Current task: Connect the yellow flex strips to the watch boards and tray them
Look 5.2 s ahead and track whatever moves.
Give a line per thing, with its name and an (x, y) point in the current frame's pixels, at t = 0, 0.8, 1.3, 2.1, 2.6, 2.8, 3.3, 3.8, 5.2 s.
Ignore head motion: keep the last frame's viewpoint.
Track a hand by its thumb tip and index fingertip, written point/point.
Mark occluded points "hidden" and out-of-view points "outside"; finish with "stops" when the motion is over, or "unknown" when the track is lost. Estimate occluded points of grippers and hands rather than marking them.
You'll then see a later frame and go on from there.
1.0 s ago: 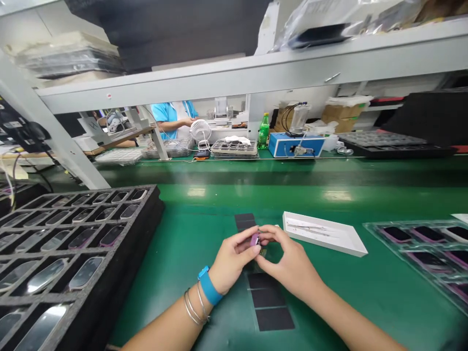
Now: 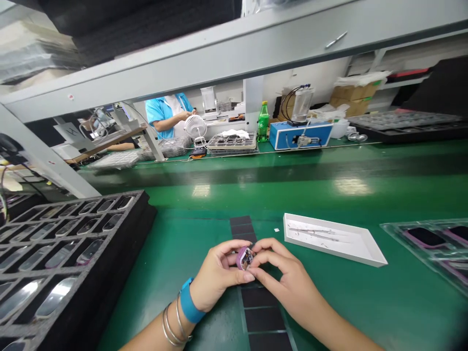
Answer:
purple watch case with yellow-taped battery: (245, 258) (247, 265) (245, 261) (248, 265) (248, 262) (252, 268) (257, 280) (251, 276) (258, 277)
left hand: (255, 281)/(250, 245) (254, 283)/(248, 246) (249, 266)/(244, 238) (253, 275)/(247, 246) (250, 267)/(246, 244) (253, 273)/(250, 248) (265, 288)/(261, 263) (248, 279)/(252, 255) (261, 274)/(260, 253)
right hand: (254, 267)/(252, 271) (252, 271)/(252, 272) (277, 254)/(276, 259) (262, 262)/(262, 268) (261, 264)/(259, 267) (264, 263)/(261, 256) (259, 267)/(254, 268) (261, 275)/(256, 247) (274, 282)/(265, 262)

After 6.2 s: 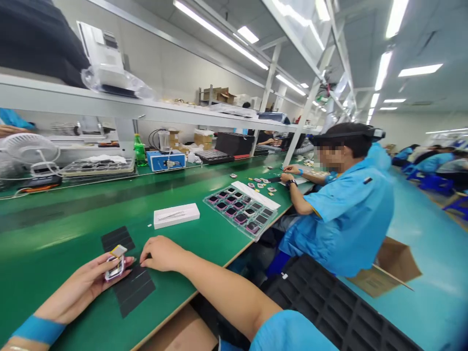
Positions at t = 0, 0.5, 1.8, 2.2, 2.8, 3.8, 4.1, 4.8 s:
purple watch case with yellow-taped battery: (115, 265) (120, 261) hidden hidden (114, 265) (115, 252) (117, 254) (118, 256)
small black adhesive strip: hidden hidden hidden hidden hidden (129, 237) (124, 247) (120, 257)
right hand: (142, 265)/(142, 266) (142, 264)/(142, 264) (143, 262)/(143, 266) (141, 264)/(142, 265) (137, 263)/(142, 260) (129, 239)/(137, 235) (123, 250)/(132, 241) (123, 255)/(127, 249)

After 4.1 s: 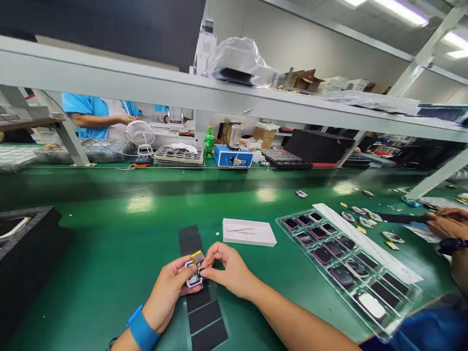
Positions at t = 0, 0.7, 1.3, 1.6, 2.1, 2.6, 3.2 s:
small black adhesive strip: (202, 270) (196, 280) hidden hidden hidden hidden hidden
right hand: (201, 275)/(209, 264) (199, 278)/(204, 271) (200, 277)/(201, 276) (199, 276)/(198, 277) (203, 261)/(203, 261) (202, 268)/(202, 271) (200, 274)/(198, 256)

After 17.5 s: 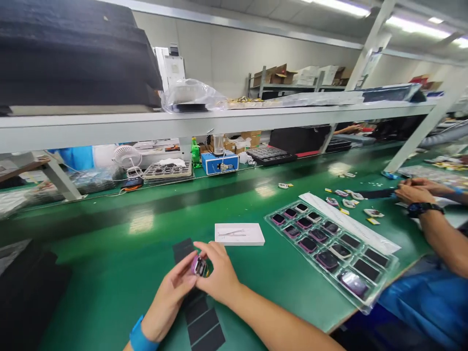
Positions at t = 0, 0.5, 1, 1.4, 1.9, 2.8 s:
purple watch case with yellow-taped battery: (200, 265) (188, 266) (185, 273) (184, 270) (185, 271) (180, 271)
left hand: (195, 269)/(196, 248) (180, 268)/(184, 252) (188, 279)/(187, 257) (183, 270)/(180, 252) (184, 275)/(182, 253) (180, 274)/(175, 253)
right hand: (194, 273)/(193, 245) (190, 275)/(193, 257) (191, 277)/(191, 274) (201, 255)/(201, 256) (194, 268)/(192, 270) (189, 288)/(191, 270)

